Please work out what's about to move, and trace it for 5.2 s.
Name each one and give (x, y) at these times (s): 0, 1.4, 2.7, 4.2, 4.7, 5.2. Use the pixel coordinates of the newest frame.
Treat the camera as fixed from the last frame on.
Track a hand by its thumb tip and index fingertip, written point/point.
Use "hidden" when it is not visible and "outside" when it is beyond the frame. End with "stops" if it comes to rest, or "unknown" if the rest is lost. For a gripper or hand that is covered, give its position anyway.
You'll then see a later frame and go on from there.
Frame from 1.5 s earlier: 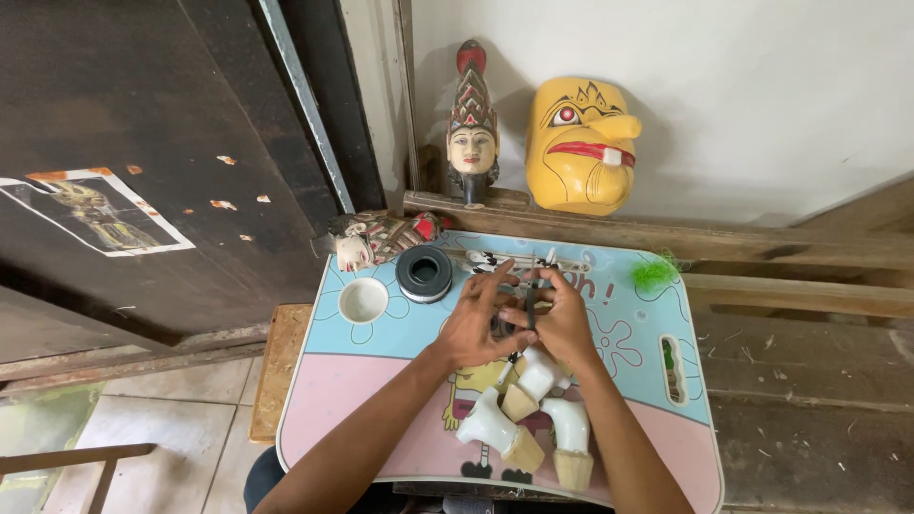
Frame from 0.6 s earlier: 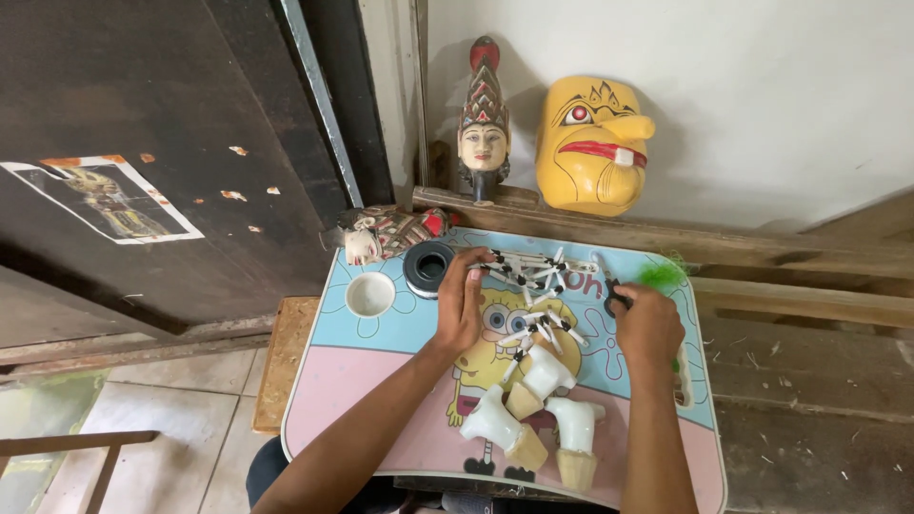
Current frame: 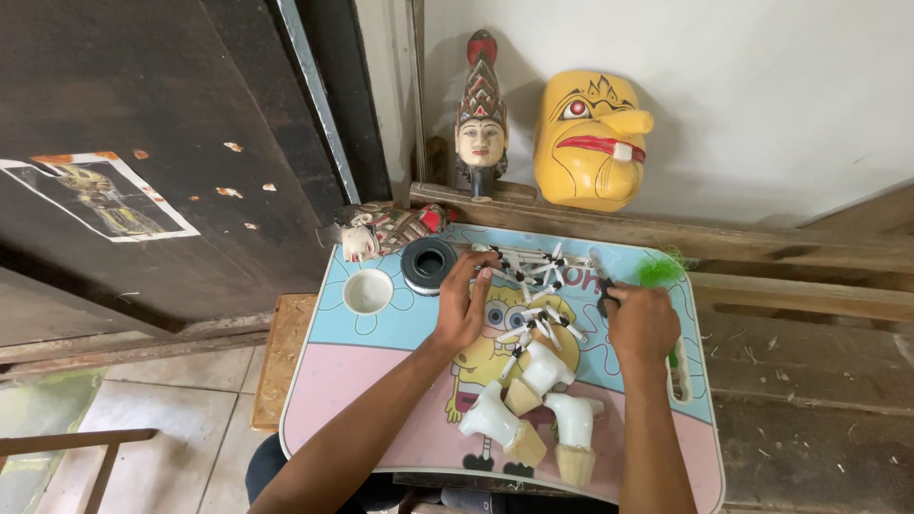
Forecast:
thin white puppet arm with black bands: hidden (561, 296) (555, 293) (548, 297) (542, 307) (536, 317)
short piece of thin thread: hidden (514, 282) (522, 283) (528, 286) (534, 293) hidden
left hand: (483, 267)/(498, 263) (510, 284)/(520, 273) (511, 282)/(510, 282) (520, 289)/(522, 288) stops
right hand: (611, 308)/(613, 293) (554, 295)/(552, 287) (539, 296)/(537, 283) (547, 291)/(533, 280) (567, 293)/(546, 283) (553, 318)/(547, 318)

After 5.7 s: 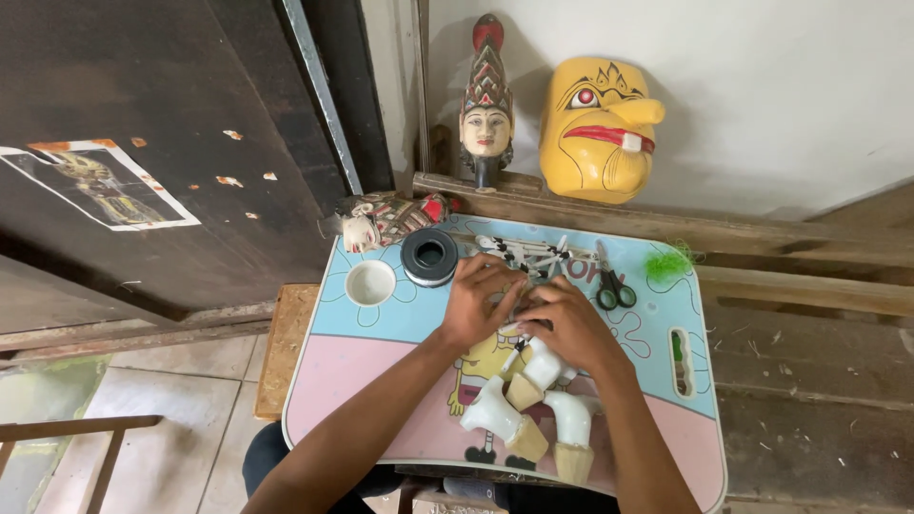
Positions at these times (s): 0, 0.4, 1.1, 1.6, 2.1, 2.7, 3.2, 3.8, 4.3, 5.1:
thin white puppet arm with black bands: (539, 296) (540, 286) (535, 280) (533, 279) (531, 279) (533, 283) (531, 297) stops
right hand: (519, 330)/(520, 323) (543, 288)/(535, 275) (540, 284)/(531, 270) (539, 284)/(530, 271) (539, 284)/(530, 270) (535, 285)/(527, 270) (533, 285)/(530, 273) (545, 279)/(541, 275) (544, 282)/(543, 274) (550, 282)/(551, 276)

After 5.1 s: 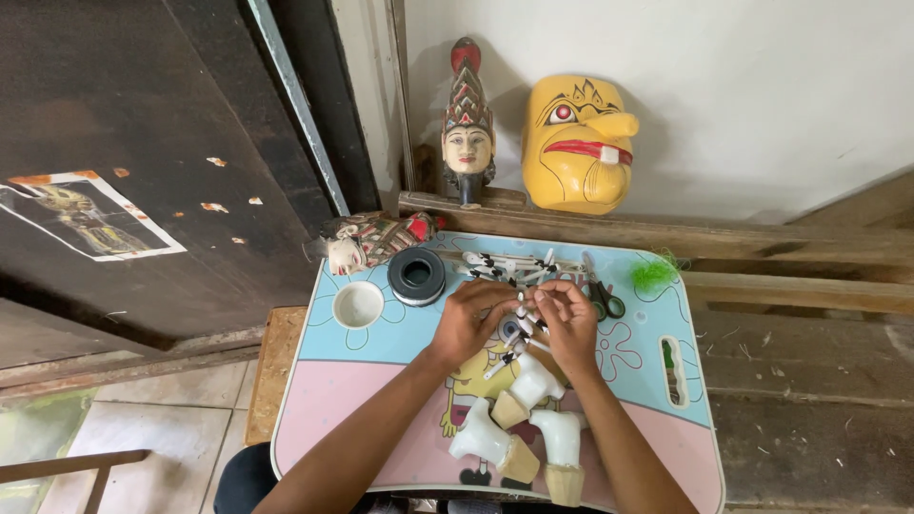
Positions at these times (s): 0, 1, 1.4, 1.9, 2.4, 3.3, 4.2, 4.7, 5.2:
left hand: (521, 302)/(524, 298) (523, 309)/(528, 305) (521, 307)/(524, 301) (517, 303)/(518, 298) (520, 307)/(522, 300) (508, 293)/(509, 292) stops
right hand: (538, 294)/(539, 289) (535, 293)/(533, 288) (539, 292)/(534, 281) (530, 302)/(533, 281) (548, 295)/(546, 283) (531, 311)/(523, 304) (546, 289)/(543, 283) (549, 289)/(544, 286) (539, 292)/(533, 290)

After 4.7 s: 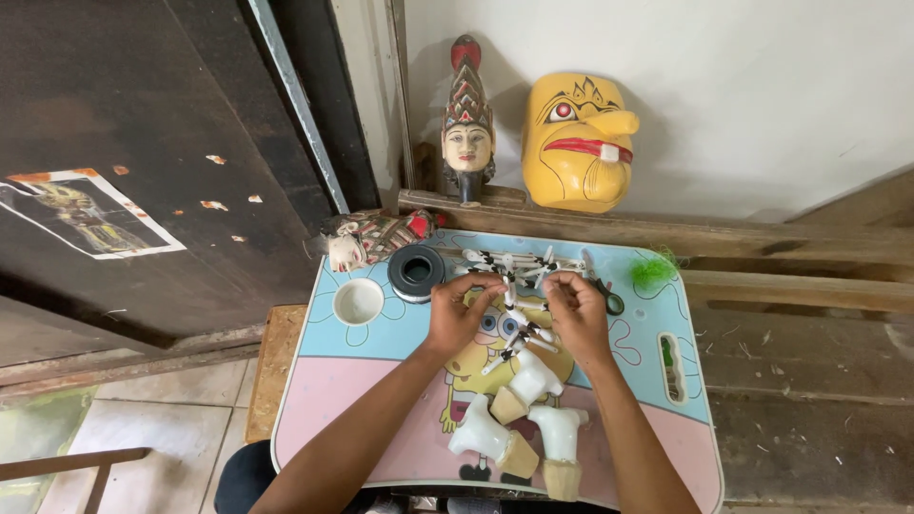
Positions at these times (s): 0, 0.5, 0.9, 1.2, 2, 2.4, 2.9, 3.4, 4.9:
left hand: (506, 286)/(502, 282) (507, 290)/(505, 288) (513, 295)/(512, 291) (519, 303)/(520, 298) (515, 296)/(514, 293) (508, 291)/(505, 294) (512, 293)/(509, 296) stops
right hand: (549, 287)/(543, 285) (538, 290)/(533, 288) (537, 290)/(531, 288) (533, 291)/(530, 281) (556, 279)/(548, 282) (533, 291)/(526, 290) (528, 294)/(520, 299) (515, 305)/(516, 307) (514, 304)/(514, 297)

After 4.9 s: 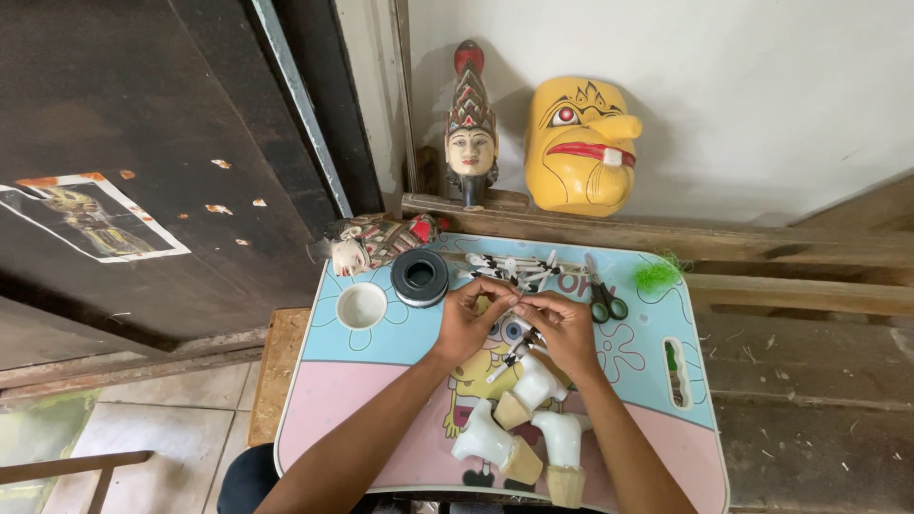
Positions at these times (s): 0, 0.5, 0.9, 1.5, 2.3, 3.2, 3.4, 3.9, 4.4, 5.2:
thin white puppet arm with black bands: (523, 321) (519, 293) (519, 292) (516, 304) (521, 317) stops
right hand: (517, 307)/(516, 300) (518, 306)/(514, 302) (515, 309)/(513, 303) (515, 317)/(514, 308) (516, 310)/(524, 285) (530, 303)/(527, 298) (529, 301)/(527, 298) (527, 298)/(527, 298) (528, 299)/(527, 297) (534, 299)/(530, 295)

